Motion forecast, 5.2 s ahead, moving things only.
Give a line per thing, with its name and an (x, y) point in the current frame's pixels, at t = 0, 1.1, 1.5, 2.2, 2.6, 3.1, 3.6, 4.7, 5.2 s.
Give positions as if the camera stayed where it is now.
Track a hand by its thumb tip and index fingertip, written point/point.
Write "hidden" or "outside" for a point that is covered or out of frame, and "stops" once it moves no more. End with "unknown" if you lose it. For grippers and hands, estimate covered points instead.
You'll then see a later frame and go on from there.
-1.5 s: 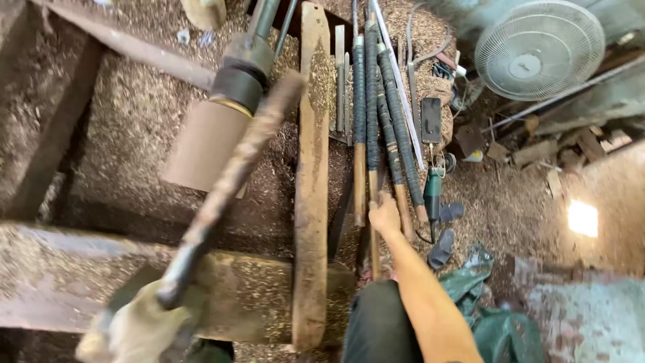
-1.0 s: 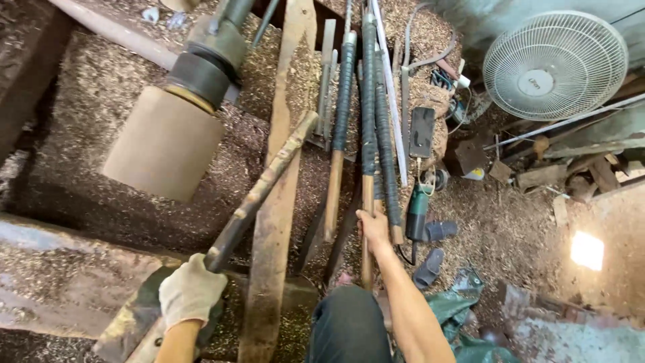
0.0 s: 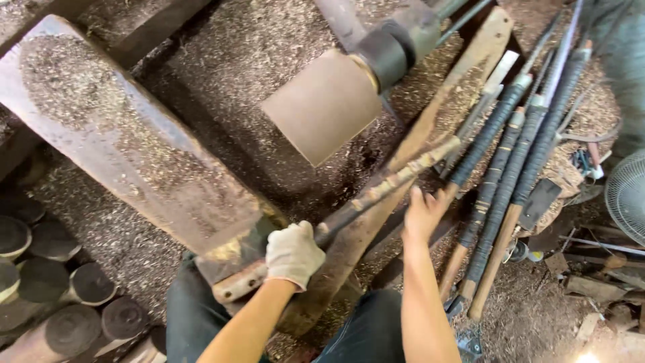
wooden block workpiece: (321, 107) (322, 111) (327, 111) (338, 97) (318, 106) (319, 106) (314, 110) stops
left hand: (318, 233)/(306, 240) (301, 92)/(283, 85) (288, 95)/(282, 92) (350, 117)/(301, 82) (359, 178)/(341, 154) (288, 74)/(282, 102) (270, 122)/(253, 99) (321, 233)/(309, 225) (321, 234)/(306, 220)
right hand: (416, 190)/(441, 190) (382, 185)/(413, 188) (382, 179)/(416, 188) (376, 179)/(410, 186) (374, 178)/(408, 184) (374, 179)/(407, 183) (382, 179)/(413, 184) unknown

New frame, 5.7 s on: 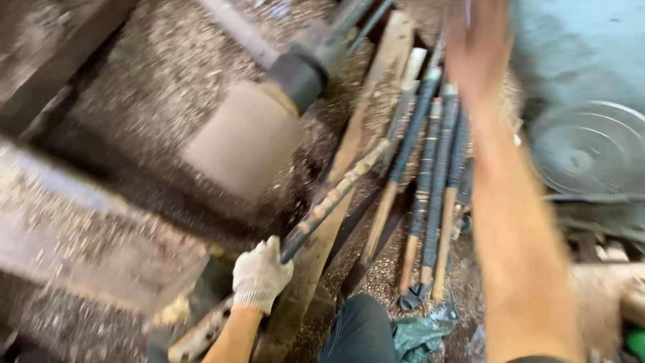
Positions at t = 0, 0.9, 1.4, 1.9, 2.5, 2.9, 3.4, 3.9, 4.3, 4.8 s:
metal tool rest bar with holes: (289, 249) (284, 251) (276, 274) (266, 284) stops
thin-bladed chisel with black-wrapped handle: (412, 134) (604, 241) (422, 337) (415, 326) (390, 328) (399, 317) (410, 305) (398, 315) (388, 321) (394, 320)
left hand: (290, 262)/(273, 252) (276, 271)/(266, 257) (269, 296)/(258, 287) (313, 231)/(320, 205) (310, 224)/(307, 225) (305, 231)/(308, 219) (304, 230)/(304, 225) (308, 235)/(312, 219) (310, 233)/(313, 218) (309, 228)/(308, 217)
right hand: (459, 11)/outside (614, 288)/(582, 264) (434, 354)/(402, 312) (409, 339)/(395, 281) (390, 343)/(378, 282) (402, 336)/(382, 276) (414, 326)/(384, 266) (403, 335)/(381, 274) (393, 338)/(380, 279) (399, 338)/(380, 280)

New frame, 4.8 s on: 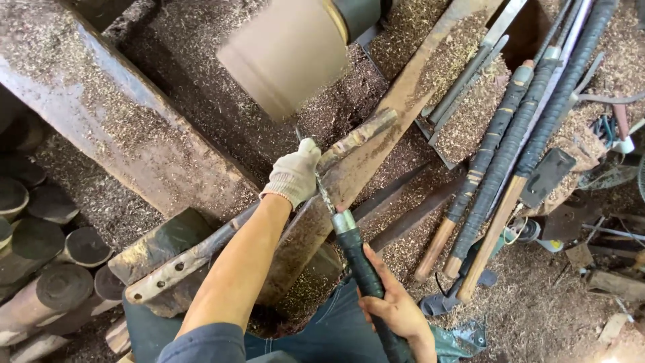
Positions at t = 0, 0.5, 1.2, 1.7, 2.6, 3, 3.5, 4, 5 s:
thin-bladed chisel with black-wrapped handle: (374, 292) (385, 287) (367, 297) (368, 296) (395, 287) (402, 282) (378, 293) (364, 294) (394, 281)
left hand: (309, 169)/(312, 158) (302, 171)/(305, 161) (298, 180)/(303, 167) (301, 175)/(307, 161) (305, 183)/(304, 175) (305, 176)/(307, 170) (306, 179)/(310, 166) (304, 179)/(309, 161) (302, 180)/(303, 171)
right hand: (361, 306)/(366, 244) (374, 304)/(370, 243) (355, 308)/(357, 247) (355, 310)/(360, 254) (382, 301)/(369, 245) (390, 298)/(377, 245) (365, 307)/(365, 252) (353, 310)/(358, 257) (384, 298)/(371, 246)

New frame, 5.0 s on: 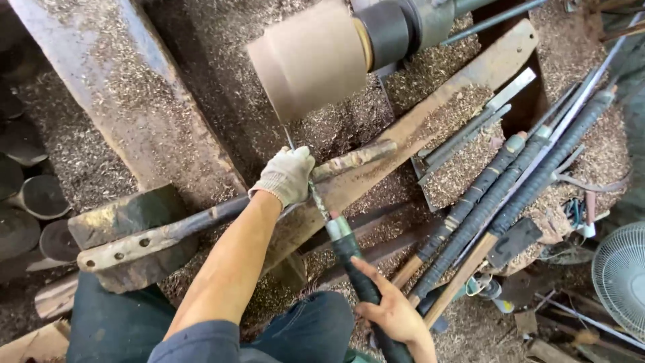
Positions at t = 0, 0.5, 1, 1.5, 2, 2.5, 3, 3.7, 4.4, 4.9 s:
thin-bladed chisel with black-wrapped handle: (371, 297) (345, 303) (344, 305) (365, 301) (376, 297) (339, 309) (350, 306) (370, 301) (350, 306) (350, 308)
right hand: (359, 313)/(355, 260) (332, 317)/(340, 265) (330, 320)/(339, 269) (352, 318)/(351, 265) (362, 312)/(355, 258) (325, 321)/(337, 271) (336, 318)/(342, 268) (359, 316)/(355, 265) (335, 319)/(342, 268) (337, 320)/(344, 270)

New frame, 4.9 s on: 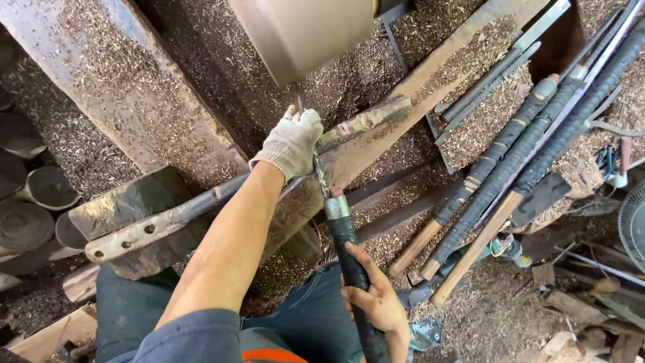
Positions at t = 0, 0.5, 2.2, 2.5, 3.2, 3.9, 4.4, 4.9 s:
metal tool rest bar with holes: (242, 184) (241, 184) (287, 141) (287, 141) (269, 139) stops
thin-bladed chisel with black-wrapped handle: (358, 282) (377, 276) (424, 284) (440, 280) (477, 266) (475, 248) (472, 251) (468, 251)
right hand: (345, 294)/(351, 245) (365, 291)/(361, 240) (440, 217)/(468, 179) (449, 213)/(477, 171) (473, 204)/(499, 157) (464, 192)/(508, 143) (461, 192)/(505, 146) (462, 179)/(508, 137)

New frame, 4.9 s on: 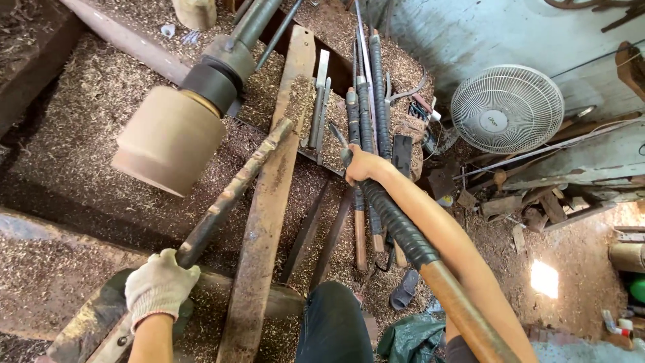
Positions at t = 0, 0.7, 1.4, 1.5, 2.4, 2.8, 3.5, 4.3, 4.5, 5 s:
metal tool rest bar with holes: (192, 249) (189, 249) (207, 233) (208, 230) (210, 230) (209, 231) (212, 229) (216, 235) stops
wooden block workpiece: (169, 140) (169, 140) (169, 140) (169, 140) (169, 140) (169, 140) (169, 140) (175, 137) (181, 133) (176, 130)
thin-bladed chisel with black-wrapped handle: (398, 224) (397, 226) (417, 212) (416, 211) (423, 212) (423, 214) (425, 216) (426, 222) (425, 227) (429, 220)
left hand: (196, 268)/(172, 267) (196, 267)/(171, 270) (203, 264)/(181, 260) (203, 264)/(179, 262) (204, 261)/(181, 256) (206, 262)/(180, 259) (208, 260)/(180, 259) (195, 184)/(123, 166) (194, 185)/(124, 151) (189, 181)/(122, 146)
right hand: (352, 182)/(355, 142) (349, 179)/(353, 144) (363, 174)/(360, 148) (364, 174)/(362, 147) (366, 174)/(363, 144) (365, 174)/(363, 143) (367, 174)/(365, 144) (366, 177)/(365, 147) (366, 179)/(366, 147) (367, 174)/(364, 144)

